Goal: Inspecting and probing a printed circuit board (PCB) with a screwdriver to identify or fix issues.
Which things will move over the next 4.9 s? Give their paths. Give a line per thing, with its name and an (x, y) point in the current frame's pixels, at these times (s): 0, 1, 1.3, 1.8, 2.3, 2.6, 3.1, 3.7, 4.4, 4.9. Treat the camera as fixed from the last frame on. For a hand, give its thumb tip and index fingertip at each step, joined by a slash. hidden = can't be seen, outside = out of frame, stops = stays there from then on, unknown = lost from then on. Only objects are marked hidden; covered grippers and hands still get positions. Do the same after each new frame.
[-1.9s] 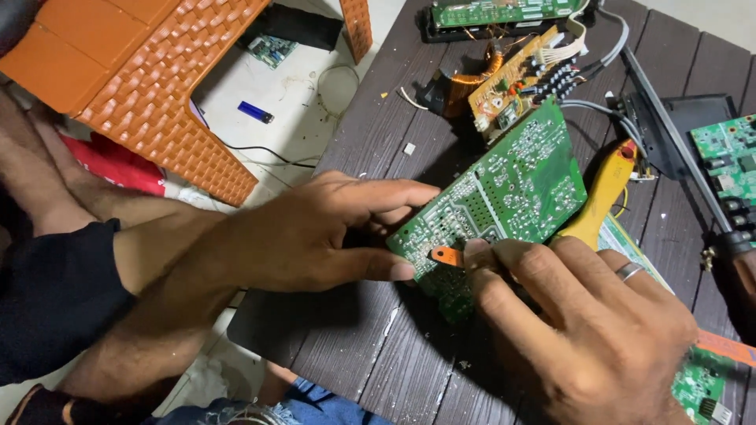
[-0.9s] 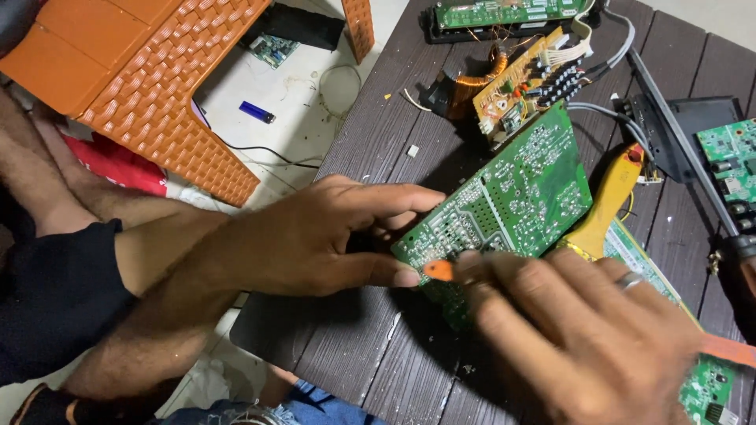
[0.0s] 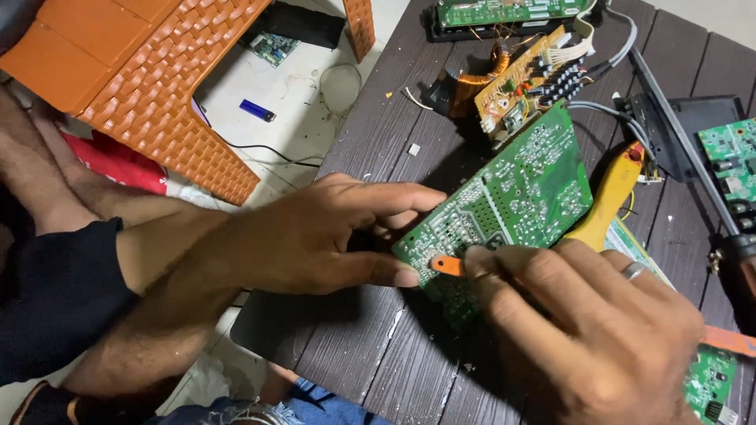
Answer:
green circuit board with brown component side: (500, 211) (502, 212) (501, 210) (500, 213) (498, 217) (499, 217) (500, 207) (514, 208) (512, 197) (508, 196)
orange hacksaw blade: (711, 338) (709, 337) (702, 337) (705, 336) (734, 334) (511, 246) (729, 327) (741, 357) (711, 352) (691, 359)
left hand: (409, 291)/(452, 219) (413, 292)/(455, 217) (413, 291)/(452, 221) (411, 292)/(450, 218) (413, 291)/(452, 226) (415, 290)/(446, 212) (432, 265)/(437, 229) (414, 274)/(459, 205) (426, 274)/(458, 208) (416, 277)/(457, 224)
right hand: (487, 278)/(485, 278) (480, 277)/(481, 277) (477, 283)/(479, 283) (481, 277)/(478, 276) (503, 273)/(500, 266) (557, 260)/(562, 263) (521, 269)/(496, 204) (507, 251)/(496, 200) (498, 252)/(500, 242) (491, 260)/(485, 249)

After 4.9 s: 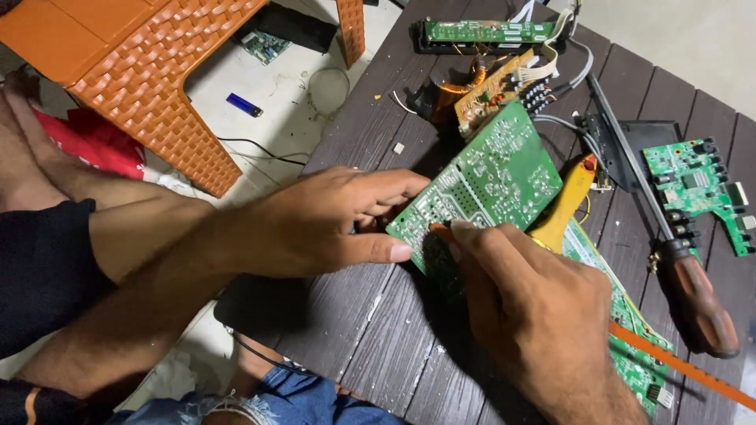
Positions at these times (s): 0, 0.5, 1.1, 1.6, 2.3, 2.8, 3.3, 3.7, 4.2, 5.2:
orange hacksaw blade: (618, 332) (612, 324) (626, 296) (628, 310) (616, 340) (602, 337) (607, 349) (604, 346) (624, 347) (597, 346)
right hand: (462, 251)/(457, 240) (461, 247)/(460, 244) (459, 245)/(458, 235) (469, 259)/(464, 243) (463, 258)/(456, 242) (453, 250)/(446, 231) (462, 257)/(455, 241) (458, 250)/(452, 239) (471, 265)/(467, 257) (454, 258)/(455, 249)

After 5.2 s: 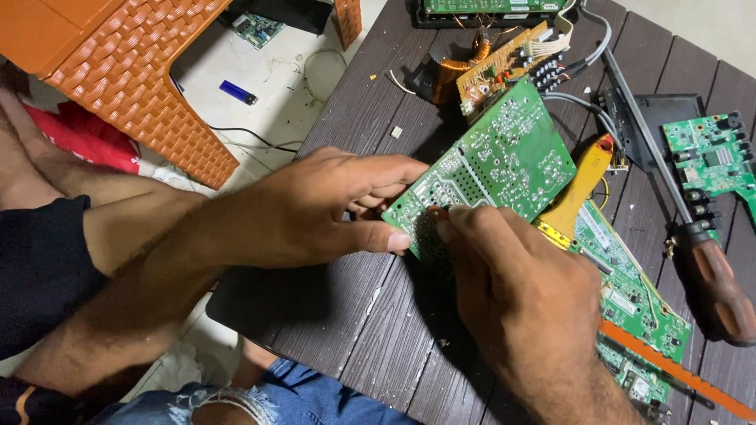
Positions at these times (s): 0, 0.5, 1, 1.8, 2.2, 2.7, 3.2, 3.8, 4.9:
orange hacksaw blade: (610, 331) (608, 330) (611, 327) (620, 289) (626, 294) (644, 305) (644, 317) (635, 329) (630, 334)
left hand: (402, 249)/(430, 200) (404, 251)/(438, 205) (406, 249)/(443, 200) (404, 250)/(439, 204) (405, 250)/(443, 204) (406, 252)/(441, 205) (407, 258)/(435, 201) (409, 257)/(433, 203) (407, 261)/(426, 215)
right hand: (458, 241)/(458, 231) (454, 236)/(458, 236) (456, 230)/(462, 232) (460, 246)/(449, 220) (461, 241)/(451, 223) (484, 257)/(469, 234) (480, 259)/(468, 230) (476, 270)/(458, 246) (470, 282)/(454, 245)

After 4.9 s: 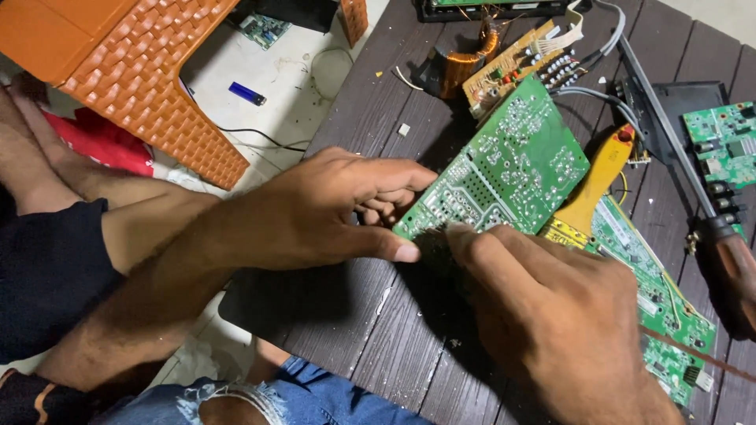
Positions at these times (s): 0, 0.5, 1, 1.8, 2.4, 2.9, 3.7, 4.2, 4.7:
green circuit board with brown component side: (496, 177) (497, 176) (500, 176) (497, 180) (498, 161) (474, 166) (495, 244) (485, 245) (477, 245)
orange hacksaw blade: (647, 332) (638, 327) (652, 330) (728, 323) outside outside outside hidden hidden
left hand: (410, 259)/(430, 212) (409, 256)/(434, 212) (413, 254)/(433, 213) (408, 246)/(436, 188) (384, 215)/(434, 146) (375, 186)/(424, 117) (380, 269)/(380, 265) (374, 301)/(398, 290) (373, 311)/(397, 302)
right hand: (478, 279)/(460, 242) (469, 265)/(455, 235) (480, 271)/(461, 240) (534, 224)/(528, 208) (662, 137)/(679, 125) (654, 147)/(671, 140) (672, 138)/(689, 121) (641, 143)/(657, 130) (636, 149)/(651, 133)

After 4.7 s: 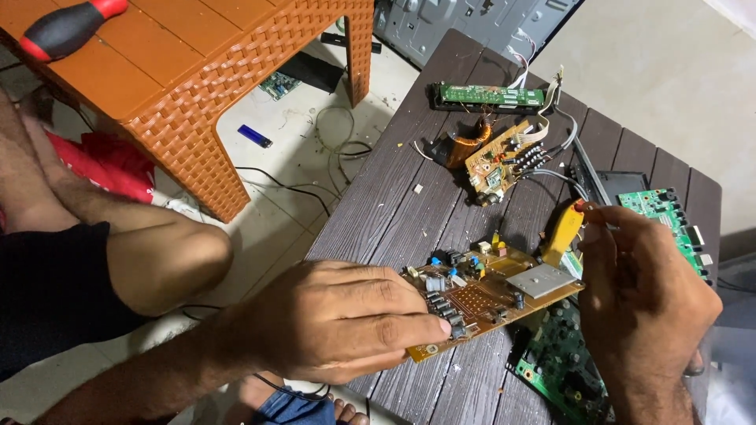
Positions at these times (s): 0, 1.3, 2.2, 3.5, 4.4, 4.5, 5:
green circuit board with brown component side: (488, 295) (487, 281) (477, 237) (460, 242) (441, 181) (442, 201) (458, 218)
orange hacksaw blade: hidden (690, 392) (677, 384) (660, 365) (600, 296) stops
left hand: (404, 346)/(437, 338) (402, 323)/(424, 299) (400, 272)/(417, 224) (412, 228)/(424, 189) (379, 215)/(407, 185) (384, 227)/(409, 202) (410, 251)/(431, 241)
right hand: (591, 230)/(601, 220) (580, 231)/(587, 221) (562, 243)/(567, 227) (523, 252)/(522, 236) (582, 245)/(589, 210) (625, 252)/(632, 231) (537, 236)/(561, 221)

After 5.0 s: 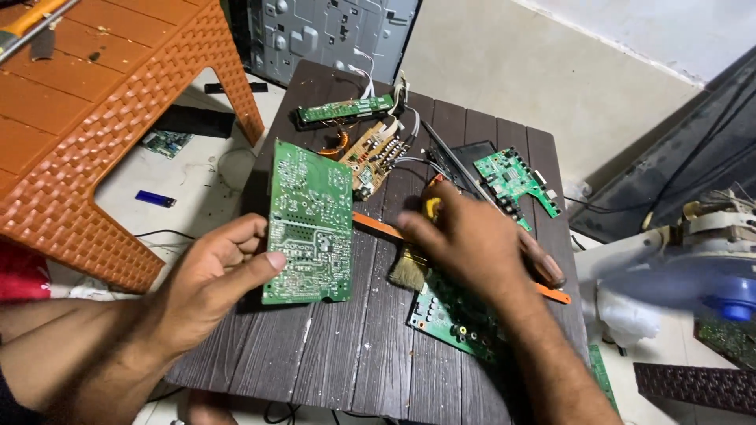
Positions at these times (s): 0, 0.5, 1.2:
orange hacksaw blade: (390, 230) (383, 210) (389, 215)
left hand: (277, 265)/(299, 251) (278, 261)/(297, 258) (277, 262)/(285, 262)
right hand: (408, 222)/(430, 203) (403, 215)/(404, 206) (419, 211)/(403, 190)

